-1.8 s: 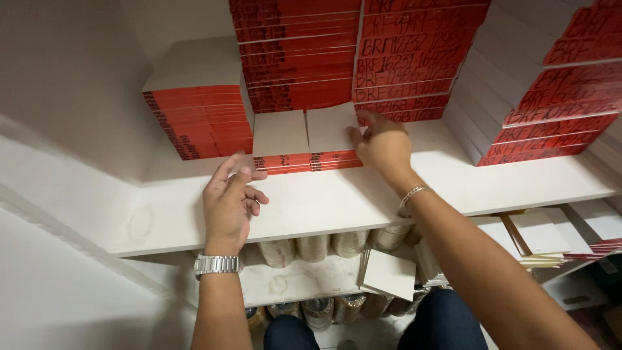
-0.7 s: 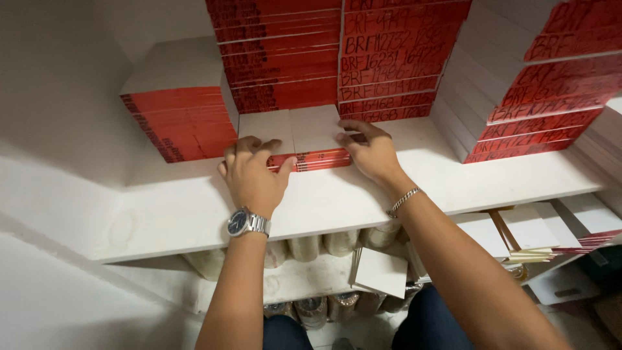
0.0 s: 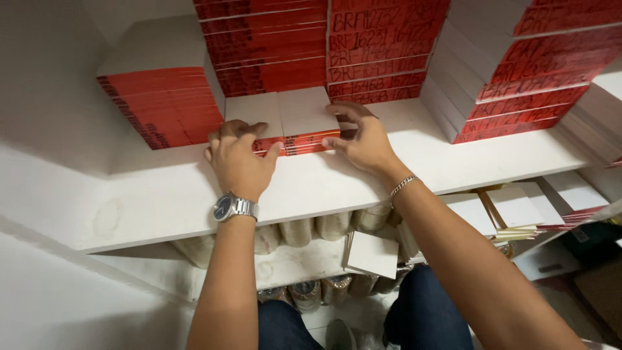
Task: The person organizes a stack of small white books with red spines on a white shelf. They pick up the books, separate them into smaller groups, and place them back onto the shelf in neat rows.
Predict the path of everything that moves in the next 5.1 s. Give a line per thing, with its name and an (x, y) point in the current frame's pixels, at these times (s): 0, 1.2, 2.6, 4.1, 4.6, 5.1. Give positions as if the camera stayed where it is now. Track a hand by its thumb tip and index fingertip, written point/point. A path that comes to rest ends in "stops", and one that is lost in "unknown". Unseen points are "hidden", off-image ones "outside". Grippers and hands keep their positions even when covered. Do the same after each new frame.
small white book with red spine: (469, 211) (451, 214) (462, 250) (250, 105) (306, 112) (300, 110)
left hand: (284, 144)/(262, 133) (442, 222)/(413, 219) (435, 239)/(431, 253) (147, 169)/(138, 167) (155, 164)/(145, 165) (155, 163)/(147, 164)
right hand: (324, 142)/(329, 109) (489, 228)/(491, 222) (477, 260)/(470, 233) (282, 117)/(293, 110) (321, 123)/(342, 102) (310, 129)/(333, 106)

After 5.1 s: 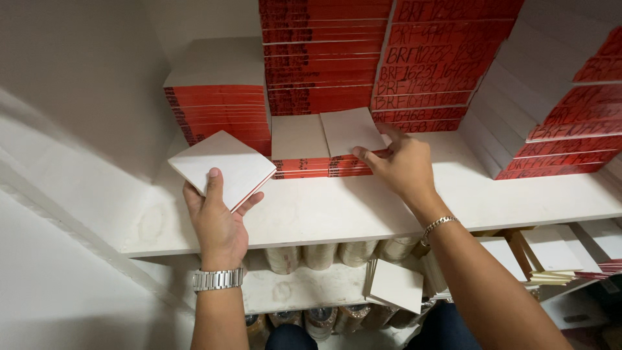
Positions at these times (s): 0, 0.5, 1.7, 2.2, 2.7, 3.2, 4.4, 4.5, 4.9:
small white book with red spine: (351, 131) (352, 132) (327, 125) stops
small white book with red spine: (223, 168) (224, 167) (290, 145) (285, 145) (283, 136) (288, 129) (288, 129) (288, 129) hidden
small white book with red spine: hidden hidden (235, 170) (229, 168) (229, 169) (228, 170) (259, 170) (269, 162) (304, 132)
small white book with red spine: hidden hidden hidden hidden hidden hidden (205, 161) (212, 160) (238, 172)
right hand: (356, 150)/(377, 130) (354, 153)/(371, 134) (312, 143)/(327, 118) (291, 184)/(320, 133) (296, 163)/(302, 138) (350, 157)/(352, 126) (276, 163)/(285, 166) (289, 156)/(295, 153) (323, 126)/(330, 122)

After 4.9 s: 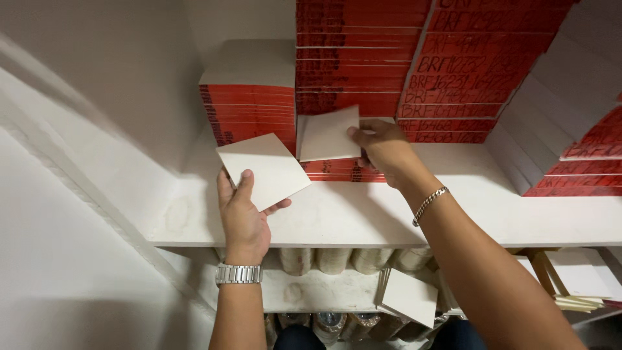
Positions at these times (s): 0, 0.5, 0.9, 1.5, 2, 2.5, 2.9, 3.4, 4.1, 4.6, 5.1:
small white book with red spine: (264, 170) (263, 170) (264, 171) (279, 172) (367, 126) (383, 140) (376, 138) stops
small white book with red spine: hidden hidden hidden (233, 160) (265, 172) (266, 171) (266, 171) (268, 172) (281, 168) (336, 136) (323, 131)
left hand: (244, 170)/(236, 159) (243, 169)/(235, 159) (229, 172)/(234, 161) (247, 172)/(235, 157) (242, 174)/(236, 161) (242, 173)/(236, 160) (243, 174)/(236, 160) (247, 174)/(241, 164) (263, 167)/(257, 154) (330, 150)/(303, 127) (313, 160)/(300, 150)
right hand: (350, 130)/(356, 127) (337, 157)/(342, 138) (332, 155)/(335, 137) (295, 170)/(301, 173) (386, 142)/(392, 136) (394, 155)/(411, 135) (387, 161)/(405, 139) (386, 164)/(407, 135) (386, 160)/(401, 140) (387, 161)/(405, 136) (387, 161)/(400, 140)

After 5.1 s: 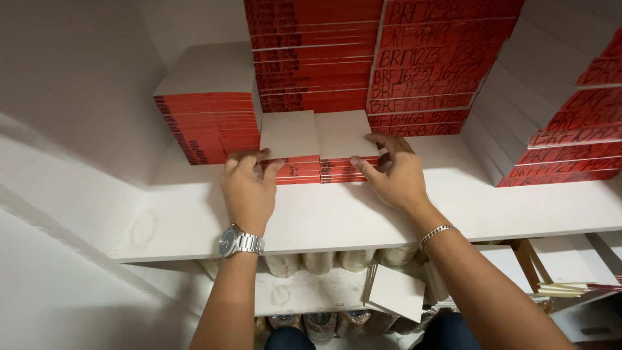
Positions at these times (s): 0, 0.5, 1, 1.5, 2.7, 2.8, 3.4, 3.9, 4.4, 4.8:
small white book with red spine: hidden hidden hidden (525, 276) (490, 268) (489, 268) (517, 324) (311, 206) (259, 196) (270, 199)
left hand: (281, 164)/(267, 154) (273, 161)/(266, 151) (279, 165)/(265, 161) (456, 285)/(455, 284) (468, 270)/(442, 262) (468, 269)/(441, 261) (445, 308)/(462, 300) (287, 221)/(266, 199) (222, 182)/(206, 169) (229, 184)/(198, 172)
right hand: (356, 161)/(368, 138) (355, 160)/(367, 140) (376, 167)/(389, 146) (558, 262)/(558, 258) (504, 257)/(513, 261) (497, 256)/(502, 262) (538, 319)/(508, 283) (342, 223)/(355, 191) (286, 198)/(298, 189) (285, 198)/(299, 185)

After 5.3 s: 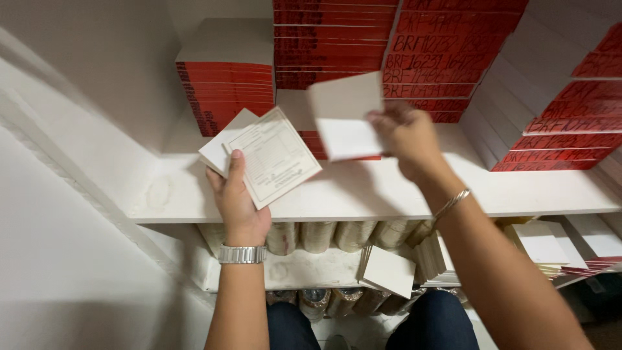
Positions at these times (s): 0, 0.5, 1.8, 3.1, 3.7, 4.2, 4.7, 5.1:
small white book with red spine: (350, 117) (358, 115) (354, 111) (351, 98) stops
printed-cover book with red spine: (273, 157) (276, 158) (265, 157) (312, 104) (303, 106) stops
small white book with red spine: (224, 141) (228, 137) (227, 138) (226, 144) (225, 145) (224, 144) (225, 144) (236, 138)
left hand: (238, 150)/(217, 147) (240, 148)/(222, 146) (222, 158)/(225, 157) (213, 152)/(183, 150) (210, 149)/(192, 149) (206, 146)/(191, 148) (194, 155)/(202, 148) (208, 149)/(196, 141)
right hand: (365, 117)/(373, 114) (363, 137)/(380, 107) (361, 132)/(364, 115) (325, 114)/(331, 105) (315, 130)/(322, 111) (315, 132)/(317, 112) (313, 131)/(319, 115) (277, 123)/(285, 127)

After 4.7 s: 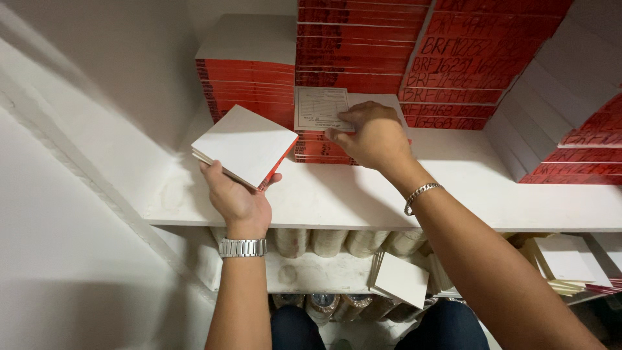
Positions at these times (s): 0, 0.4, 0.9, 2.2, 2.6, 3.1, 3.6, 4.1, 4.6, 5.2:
small white book with red spine: (245, 145) (258, 139) (324, 117) (381, 112) (383, 104) stops
small white book with red spine: hidden hidden (251, 144) (253, 145) (257, 145) (291, 154) (326, 109) (321, 103) (320, 104) (330, 106)
small white book with red spine: hidden hidden hidden hidden hidden (235, 134) (256, 147) (248, 146) (249, 147) (280, 148)
left hand: (212, 155)/(219, 147) (226, 149)/(213, 140) (236, 146)/(212, 138) (233, 146)/(209, 139) (222, 154)/(225, 141) (251, 150)/(230, 133) (245, 151)/(232, 143) (235, 150)/(222, 147) (237, 148)/(225, 146) (255, 148)/(264, 149)
right hand: (333, 133)/(340, 117) (300, 124)/(306, 129) (353, 122)/(356, 119) (387, 141)/(402, 124) (393, 144)/(408, 140) (305, 155)/(307, 146) (348, 117)/(357, 100) (338, 125)/(341, 110) (336, 130)/(337, 114) (310, 166)/(305, 161)

